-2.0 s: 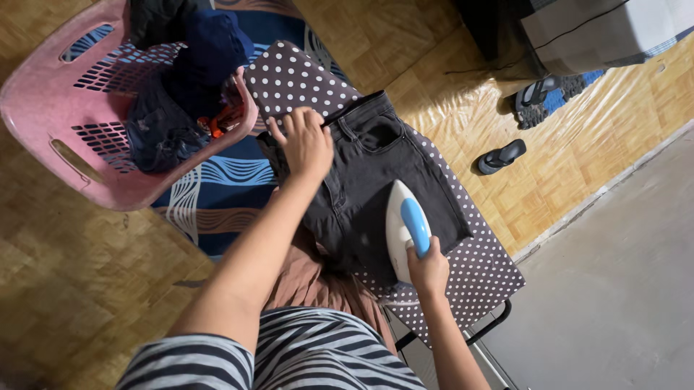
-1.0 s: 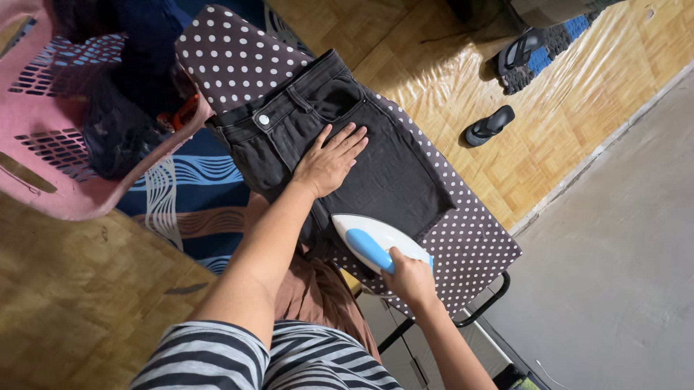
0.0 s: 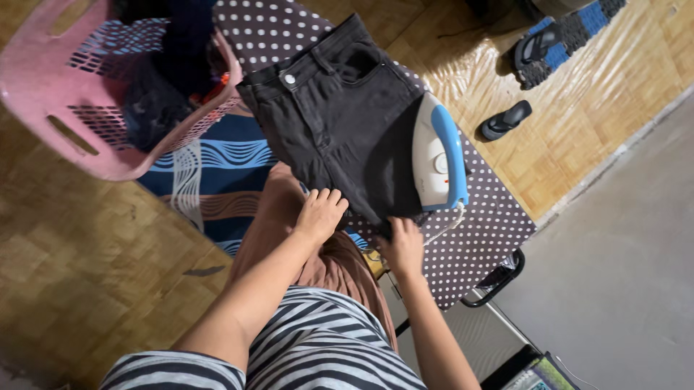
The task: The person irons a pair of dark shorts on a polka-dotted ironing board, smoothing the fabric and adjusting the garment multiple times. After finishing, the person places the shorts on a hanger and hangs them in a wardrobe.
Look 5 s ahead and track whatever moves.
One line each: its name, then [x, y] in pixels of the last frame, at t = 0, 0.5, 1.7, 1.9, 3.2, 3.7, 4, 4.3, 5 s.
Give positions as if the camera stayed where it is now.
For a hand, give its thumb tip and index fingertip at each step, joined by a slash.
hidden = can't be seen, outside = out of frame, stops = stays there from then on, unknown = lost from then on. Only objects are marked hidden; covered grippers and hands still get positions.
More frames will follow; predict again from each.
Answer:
white and blue clothes iron: [439, 155] [439, 155] [439, 155] [440, 152] [389, 213] [361, 176] [367, 153] [408, 139] [395, 200]
left hand: [337, 209]/[340, 205] [328, 220]/[332, 213] [339, 217]/[347, 201] [343, 222]/[348, 204] [334, 211]/[341, 207] [330, 217]/[343, 204] [331, 206]/[340, 192] stops
right hand: [383, 239]/[392, 220] [400, 247]/[408, 232] [414, 202]/[427, 187] [434, 157]/[461, 154] [394, 226]/[402, 218] [365, 186]/[379, 175] [372, 161]/[388, 151] [415, 145]/[433, 139] [404, 211]/[412, 201]

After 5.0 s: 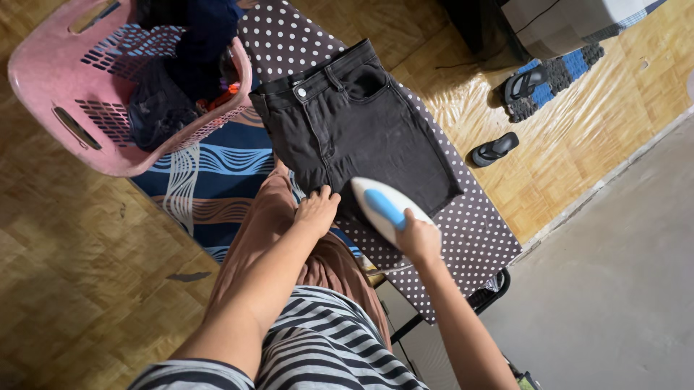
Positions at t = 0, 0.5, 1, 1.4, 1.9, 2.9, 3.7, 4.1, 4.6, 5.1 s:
white and blue clothes iron: [390, 212] [429, 180] [385, 143] [358, 161] [363, 175] [449, 213] [461, 248] stops
dark denim shorts: [355, 141] [347, 141] [348, 140] [351, 142] [353, 143] [354, 146] [370, 161] [363, 168] [375, 193] [402, 165]
left hand: [329, 211]/[333, 201] [326, 214]/[332, 201] [323, 213]/[333, 198] [319, 219]/[331, 206] [323, 215]/[332, 202] [322, 217]/[328, 199] [307, 113]/[303, 81] [305, 124]/[293, 101] [324, 216]/[316, 198] [419, 68]/[414, 82]
right hand: [398, 224]/[406, 215] [431, 187]/[440, 185] [384, 151]/[384, 151] [358, 178]/[364, 174] [363, 190]/[373, 183] [453, 220]/[456, 222] [397, 238]/[416, 233] [331, 226]/[342, 228] [359, 238]/[349, 239] [460, 230]/[453, 224]

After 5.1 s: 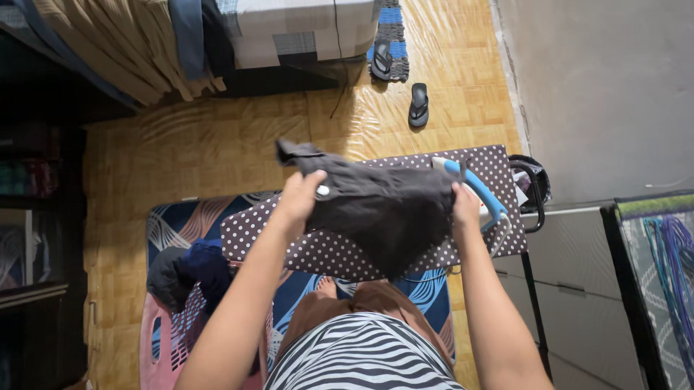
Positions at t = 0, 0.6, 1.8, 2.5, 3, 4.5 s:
dark denim shorts: [377, 208] [343, 204] [361, 217] [353, 217] [349, 221] [360, 210]
left hand: [322, 174]/[328, 178] [297, 218]/[270, 217] [303, 229]/[292, 234] [319, 228]/[310, 208] [378, 183]/[388, 174] [391, 166]/[396, 161]
right hand: [454, 188]/[447, 190] [390, 237]/[411, 234] [445, 229]/[453, 230] [430, 227]/[438, 216] [413, 193]/[419, 207] [411, 242]/[409, 217]

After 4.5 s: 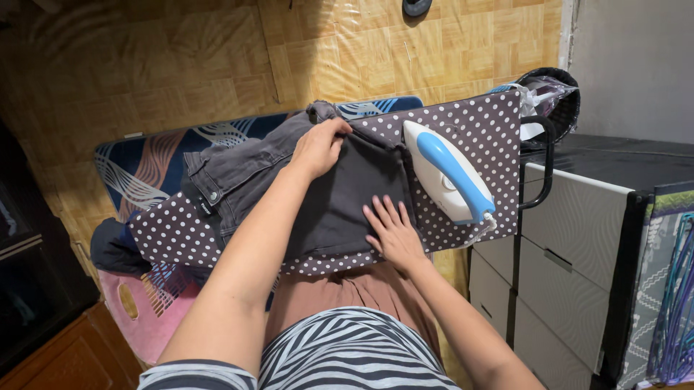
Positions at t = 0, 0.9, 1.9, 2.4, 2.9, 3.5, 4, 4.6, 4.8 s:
white and blue clothes iron: [448, 175] [448, 175] [443, 170] [390, 193] [347, 199] [359, 202] [320, 205] [306, 182] [330, 177]
left hand: [342, 139]/[349, 131] [295, 252]/[300, 242] [290, 256]/[293, 230] [283, 241]/[261, 208] [287, 244]/[260, 210] [260, 234]/[249, 215] [246, 214]/[240, 215] stops
right hand: [369, 236]/[368, 206] [390, 246]/[385, 240] [444, 176]/[472, 161] [392, 206]/[403, 193] [346, 207]/[365, 196] [361, 209]/[372, 199] [332, 218]/[337, 203] [314, 188]/[317, 176] [341, 184]/[343, 173]

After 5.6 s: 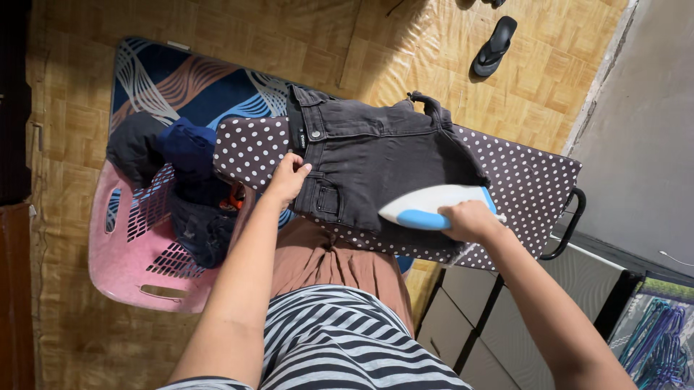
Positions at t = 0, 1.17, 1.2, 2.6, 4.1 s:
white and blue clothes iron: [436, 210] [400, 217] [397, 211] [468, 208] [369, 172]
left hand: [310, 166]/[303, 165] [318, 175]/[303, 148] [323, 175]/[312, 143] [358, 223]/[373, 164] [337, 227]/[314, 168]
right hand: [446, 229]/[441, 216] [402, 229]/[407, 226] [401, 225]/[407, 222] [472, 211]/[475, 214] [375, 182]/[380, 168]

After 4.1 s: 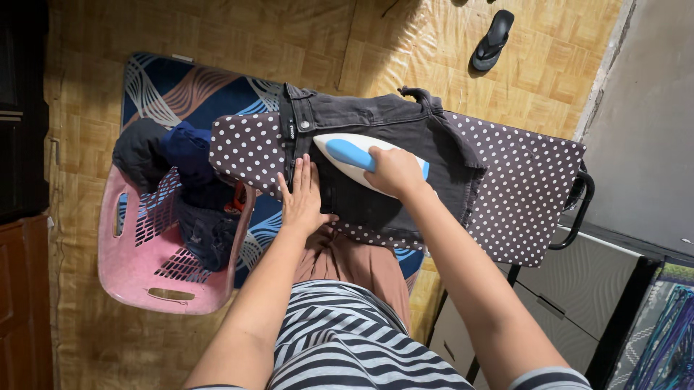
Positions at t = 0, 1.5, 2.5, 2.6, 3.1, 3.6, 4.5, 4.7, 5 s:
white and blue clothes iron: [363, 163] [425, 191] [464, 178] [462, 174] [425, 162] [384, 147] [371, 157] [392, 187] [420, 209]
left hand: [335, 221]/[309, 162] [340, 198]/[315, 156] [396, 175]/[393, 142] [394, 175]/[392, 142] [344, 166]/[324, 146] [335, 169]/[312, 149] [330, 170]/[312, 151] [328, 171]/[311, 152] [338, 170]/[312, 152]
right hand: [370, 173]/[374, 159] [425, 197]/[429, 196] [471, 187]/[476, 180] [470, 182]/[474, 175] [433, 171]/[438, 162] [401, 156]/[399, 138] [385, 168]/[384, 157] [404, 204]/[400, 192] [431, 225]/[427, 205]

